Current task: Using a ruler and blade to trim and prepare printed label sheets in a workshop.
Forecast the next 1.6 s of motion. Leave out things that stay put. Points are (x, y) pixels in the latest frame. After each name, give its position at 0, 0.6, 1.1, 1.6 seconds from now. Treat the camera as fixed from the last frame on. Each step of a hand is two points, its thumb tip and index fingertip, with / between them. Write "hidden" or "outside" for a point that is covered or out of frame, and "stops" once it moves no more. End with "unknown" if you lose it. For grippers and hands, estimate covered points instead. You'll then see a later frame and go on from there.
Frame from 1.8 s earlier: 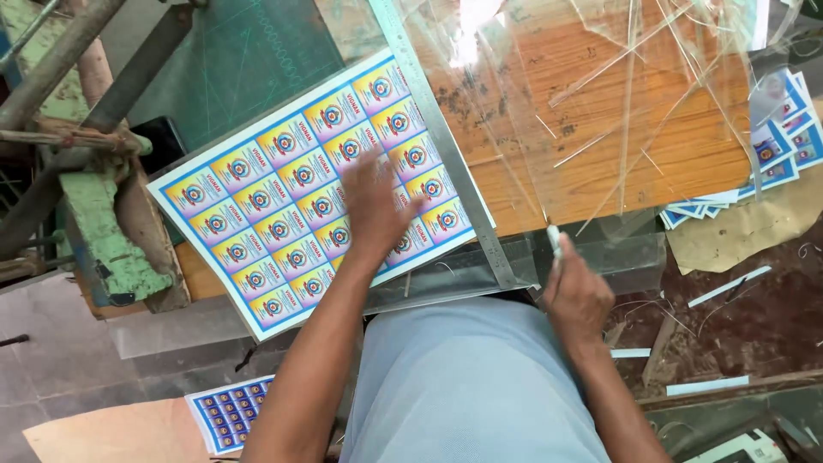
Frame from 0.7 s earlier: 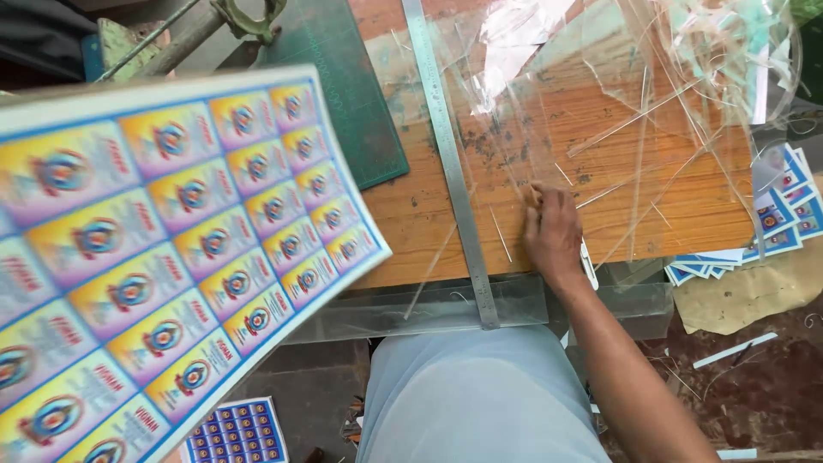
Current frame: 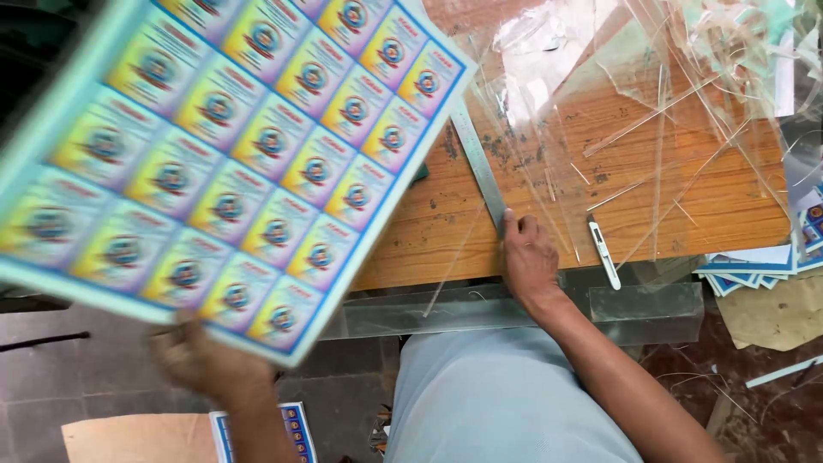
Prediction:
laminated sheet of colourful Vignan labels: (238, 161) (348, 198) (350, 180) (360, 185)
long steel ruler: (473, 152) (469, 127) (539, 157) (511, 115)
left hand: (185, 307)/(176, 296) (312, 311)/(298, 304) (373, 301)/(370, 294) (375, 306)/(382, 300)
right hand: (510, 242)/(510, 212) (511, 224)/(515, 190) (551, 211)/(550, 197) (539, 220)/(557, 184)

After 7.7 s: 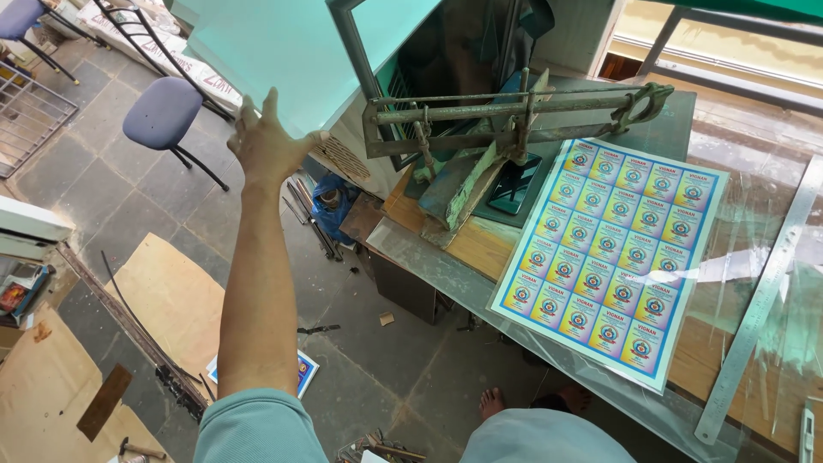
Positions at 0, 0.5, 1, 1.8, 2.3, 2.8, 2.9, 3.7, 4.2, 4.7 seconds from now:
laminated sheet of colourful Vignan labels: (611, 251) (611, 251) (611, 251) (611, 251) (611, 251) (611, 251) (611, 251) (611, 251) (611, 251) (673, 280)
large white backing paper: (296, 51) (252, 26) outside outside outside outside outside outside outside outside
left hand: (331, 139)/(272, 92) (245, 84)/(239, 90) (293, 45)/(296, 27) outside outside outside outside outside outside (609, 328)/(612, 291)

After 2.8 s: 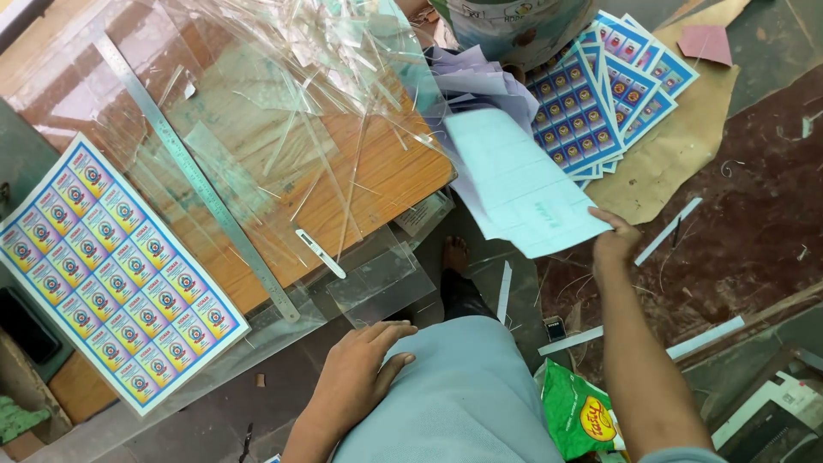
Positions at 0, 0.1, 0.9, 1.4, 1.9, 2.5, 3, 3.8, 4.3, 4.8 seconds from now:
laminated sheet of colourful Vignan labels: (118, 268) (118, 268) (118, 268) (118, 268) (68, 331) (60, 303) (96, 288) (117, 276) (123, 287) (118, 290)
long steel ruler: (193, 174) (193, 174) (193, 174) (193, 174) (193, 174) (174, 192) (142, 175) (141, 187) (150, 212) (143, 197)
large white backing paper: (521, 180) (511, 193) (517, 136) (524, 157) (524, 157) (524, 157) hidden hidden hidden hidden
left hand: (412, 358)/(414, 327) (407, 362)/(408, 331) (362, 382)/(353, 355) (270, 402)/(265, 385) (174, 347)/(141, 332) (139, 347)/(87, 351) (173, 326)/(113, 325) (159, 317)/(89, 325) (100, 332)/(68, 339) (59, 334)/(64, 338)
right hand: (602, 233)/(596, 208) (591, 228)/(579, 201) (578, 146)/(571, 136) (576, 172)/(574, 159) (283, 307)/(299, 285) (280, 298)/(293, 287) (251, 278)/(266, 261) (253, 298)/(259, 270) stops

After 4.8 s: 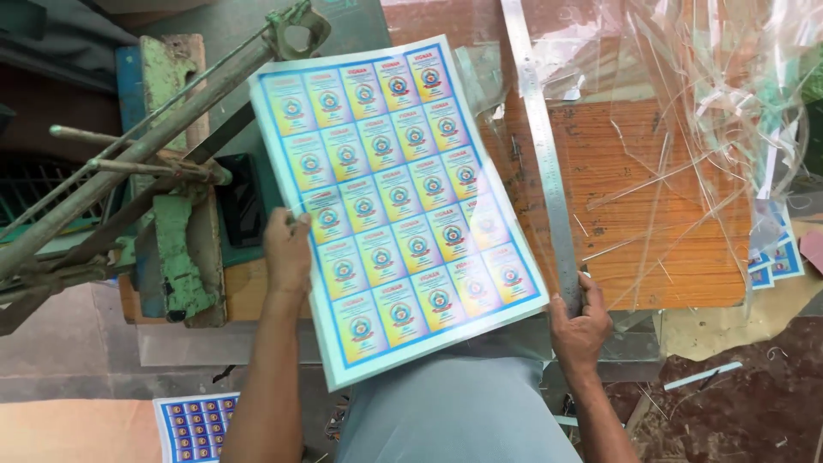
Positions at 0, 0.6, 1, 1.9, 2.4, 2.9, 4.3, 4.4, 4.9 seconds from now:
laminated sheet of colourful Vignan labels: (399, 206) (402, 197) (408, 176) (386, 177) stops
long steel ruler: (545, 154) (488, 158) (481, 179) (478, 160) (475, 161) (484, 172) (471, 154) stops
left hand: (308, 215)/(305, 221) (331, 209)/(318, 202) (462, 184)/(450, 124) (482, 181)/(460, 88) (481, 185)/(462, 89) (482, 186)/(464, 93) (477, 186)/(458, 91) stops
right hand: (555, 295)/(573, 274) (514, 303)/(534, 282) (503, 317)/(524, 293) (502, 327)/(515, 307) (497, 329)/(511, 307) (503, 330)/(516, 311) (495, 334)/(507, 313) stops

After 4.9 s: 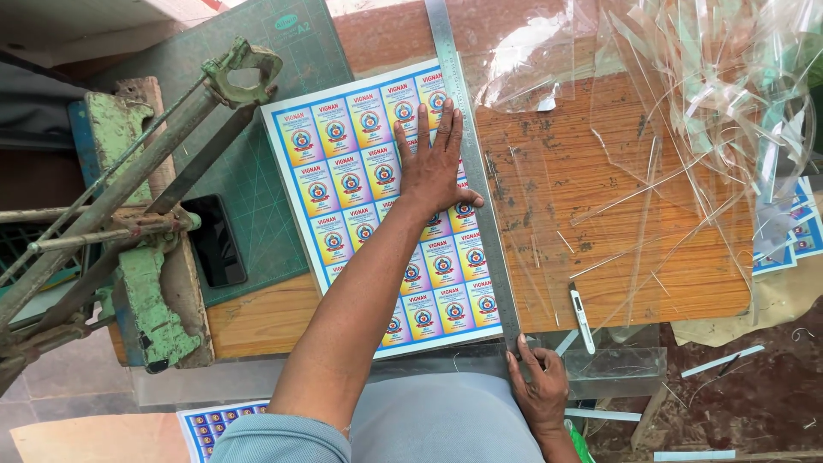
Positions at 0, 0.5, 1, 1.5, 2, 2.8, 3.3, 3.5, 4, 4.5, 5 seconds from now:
long steel ruler: (472, 170) (475, 180) (481, 200) (487, 206) (488, 201) (483, 193) stops
white utility knife: (581, 319) (581, 319) (581, 319) (581, 319) (597, 290) (477, 83) (468, 83) (468, 81) hidden hidden hidden
left hand: (483, 213)/(456, 113) (482, 215)/(457, 118) (484, 211)/(458, 128) (483, 218)/(457, 116) (487, 209)/(460, 117) (480, 213)/(459, 116) (480, 208)/(459, 115) (479, 207)/(462, 117) (476, 209)/(465, 115) (479, 208)/(460, 112) (474, 197)/(455, 107)
right hand: (509, 358)/(520, 337) (507, 362)/(518, 341) (510, 359)/(520, 338) (555, 332)/(580, 313) (588, 298)/(603, 301) (479, 99)/(479, 67) (470, 97)/(467, 69) (470, 94)/(466, 67) (466, 106)/(467, 72) (475, 126)/(474, 99) (479, 187)/(483, 149)

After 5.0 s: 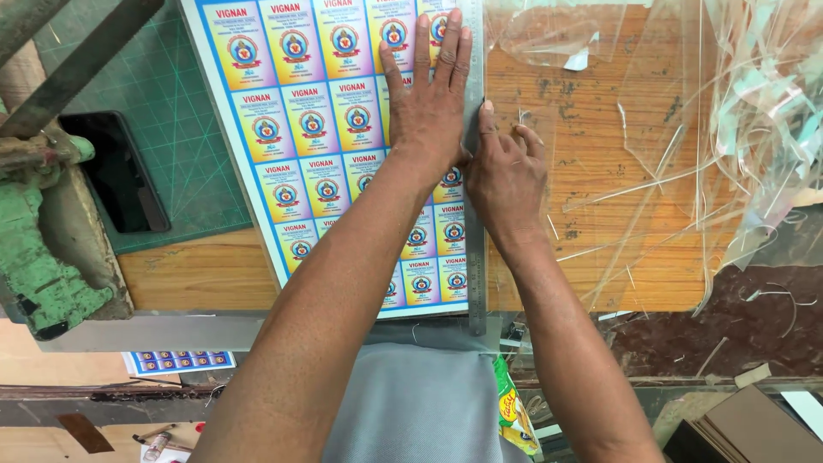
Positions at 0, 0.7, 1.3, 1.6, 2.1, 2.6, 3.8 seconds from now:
laminated sheet of colourful Vignan labels: (341, 154) (341, 154) (341, 154) (341, 154) (341, 154) (376, 140) (273, 313)
long steel ruler: (475, 148) (474, 156) (483, 175) (482, 175) (481, 166) (494, 157) (619, 220)
white utility knife: hidden hidden hidden hidden (497, 327) (500, 306) (598, 369)
left hand: (460, 154)/(462, 27) (468, 167)/(461, 28) (477, 151)/(455, 84) (475, 133)/(446, 102) (479, 136)/(467, 45) (314, 185)/(221, 153) (273, 384)/(261, 354)
right hand: (472, 149)/(488, 101) (479, 236)/(489, 197) (491, 312)/(500, 282) (492, 336)/(498, 303) (495, 345)/(509, 322) (473, 308)/(497, 306) (580, 368)/(577, 339)

